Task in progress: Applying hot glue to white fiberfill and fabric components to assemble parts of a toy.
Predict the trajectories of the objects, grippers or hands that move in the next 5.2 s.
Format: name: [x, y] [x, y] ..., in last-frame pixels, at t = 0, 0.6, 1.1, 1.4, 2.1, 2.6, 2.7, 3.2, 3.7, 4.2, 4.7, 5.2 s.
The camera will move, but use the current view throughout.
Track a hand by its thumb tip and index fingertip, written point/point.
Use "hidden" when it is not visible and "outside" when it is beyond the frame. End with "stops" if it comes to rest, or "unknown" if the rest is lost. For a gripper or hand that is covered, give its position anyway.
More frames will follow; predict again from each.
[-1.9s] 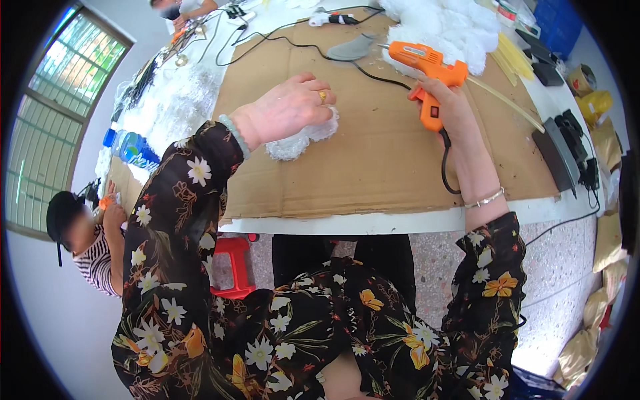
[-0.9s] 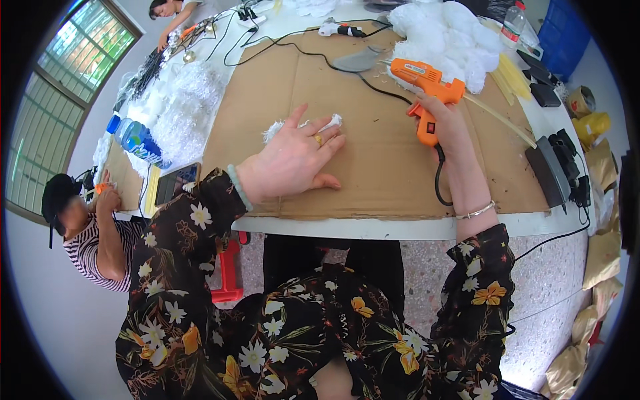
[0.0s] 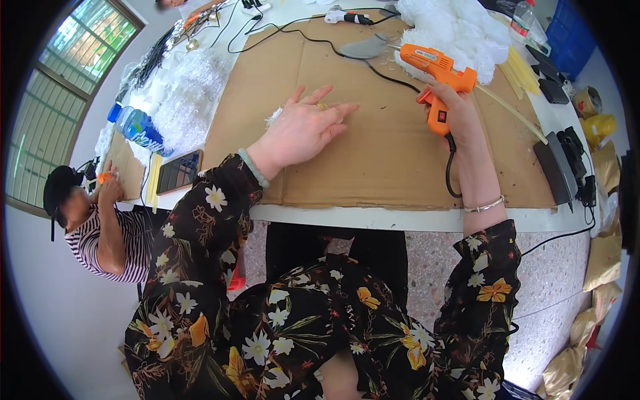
orange hot glue gun: [442, 72] [443, 74] [442, 73] [442, 73] [439, 73] [438, 70] [437, 69] [431, 72] [420, 73] [425, 73] [426, 72] [422, 77]
white fluffy fabric piece: [305, 120] [305, 120] [305, 120] [305, 120] [327, 119] [317, 111] [312, 109] [295, 124] [288, 129] [291, 124] [292, 116] [281, 125]
left hand: [341, 126]/[354, 104] [341, 194]/[358, 163] [333, 177]/[344, 136] [324, 162]/[331, 136] [330, 127]/[331, 124] [322, 116]/[321, 116] [318, 112]/[317, 112] [298, 106]/[299, 101] [313, 119]/[308, 99] [297, 128]/[295, 117] [294, 118]/[294, 116] [285, 112]/[283, 103]
right hand: [434, 77]/[426, 90] [434, 81]/[427, 91] [432, 79]/[425, 92] [433, 79]/[427, 93] [432, 76]/[424, 87] [431, 76]/[424, 87] [429, 75]/[422, 88] [420, 81]/[414, 95] [410, 83]/[407, 91] [415, 80]/[412, 90] [417, 79]/[414, 93] [413, 86]/[411, 95]

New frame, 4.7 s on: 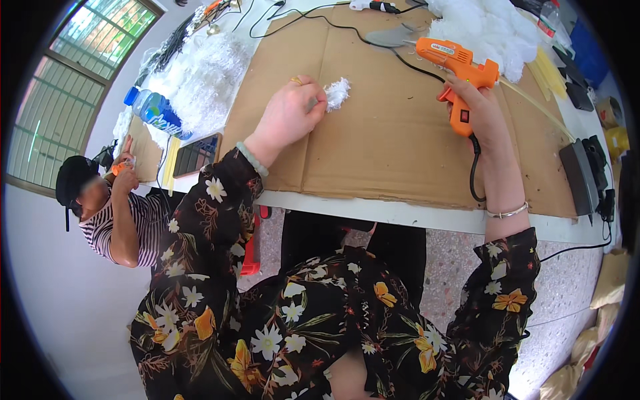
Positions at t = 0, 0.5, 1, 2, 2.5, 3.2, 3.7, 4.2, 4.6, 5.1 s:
orange hot glue gun: [461, 66] [457, 71] [458, 66] [460, 65] [458, 64] [446, 66] [451, 63] [440, 64] stops
white fluffy fabric piece: [319, 102] [307, 111] [306, 109] [282, 106] stops
left hand: [321, 104]/[321, 103] [312, 98]/[309, 89] [316, 86]/[309, 78] [301, 80]/[318, 78] [294, 80]/[315, 70] [297, 88]/[322, 79] [273, 64]/[286, 65] [239, 23]/[246, 13] [270, 73]/[287, 51] [274, 68]/[298, 51]
right hand: [452, 73]/[448, 87] [447, 80]/[445, 89] [449, 76]/[446, 86] [450, 76]/[447, 83] [449, 74]/[445, 83] [441, 79]/[437, 86] [443, 77]/[440, 83] [433, 74]/[429, 81] [435, 73]/[432, 80] [434, 72]/[431, 77]

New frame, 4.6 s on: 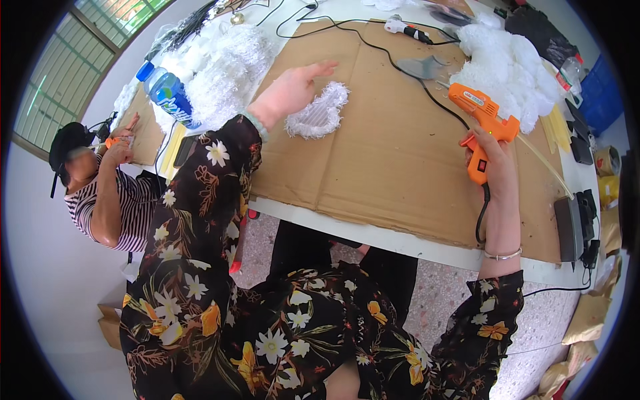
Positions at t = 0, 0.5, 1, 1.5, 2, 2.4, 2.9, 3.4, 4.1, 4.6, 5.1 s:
left hand: [311, 82]/[334, 63] [317, 78]/[344, 66] [294, 86]/[323, 70] [298, 95]/[329, 84] [307, 99]/[333, 89] [311, 89]/[341, 79] [324, 79]/[353, 71] [337, 74]/[361, 66] [293, 144]/[322, 130] [293, 136]/[327, 120] [306, 106]/[342, 89]

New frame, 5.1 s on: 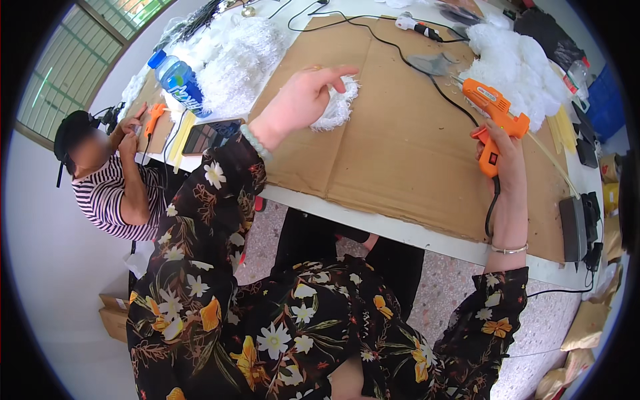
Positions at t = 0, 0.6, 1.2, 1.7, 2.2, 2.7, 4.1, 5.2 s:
orange hot glue gun: [497, 112] [498, 106] [492, 106] [494, 109] [495, 108] [493, 113] [361, 118] [363, 120]
left hand: [320, 89]/[356, 74] [327, 71]/[356, 58] [306, 78]/[333, 69] [296, 87]/[322, 76] [306, 90]/[332, 82] [310, 100]/[324, 83] [307, 106]/[317, 92] [307, 108]/[318, 92]
right hand: [490, 119]/[484, 119] [492, 114]/[484, 117] [488, 116]/[480, 115] [490, 118]/[482, 120] [491, 116]/[481, 118] [488, 120]/[479, 124] [352, 143]/[362, 139] [355, 144]/[367, 140]

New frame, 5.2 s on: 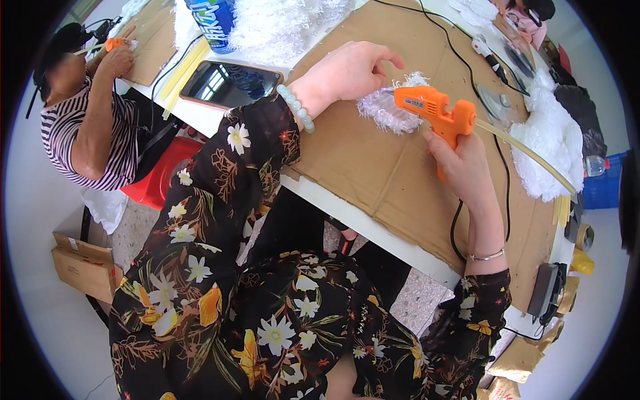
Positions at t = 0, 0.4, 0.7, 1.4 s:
orange hot glue gun: [443, 116] [444, 117] [490, 108] [525, 149]
left hand: [380, 77]/[396, 65] [382, 76]/[398, 65] [377, 55]/[391, 49] [391, 76]/[416, 83]
right hand: [429, 137]/[436, 136] [432, 138]/[434, 136] [480, 124]/[475, 120] [518, 159]/[507, 157]

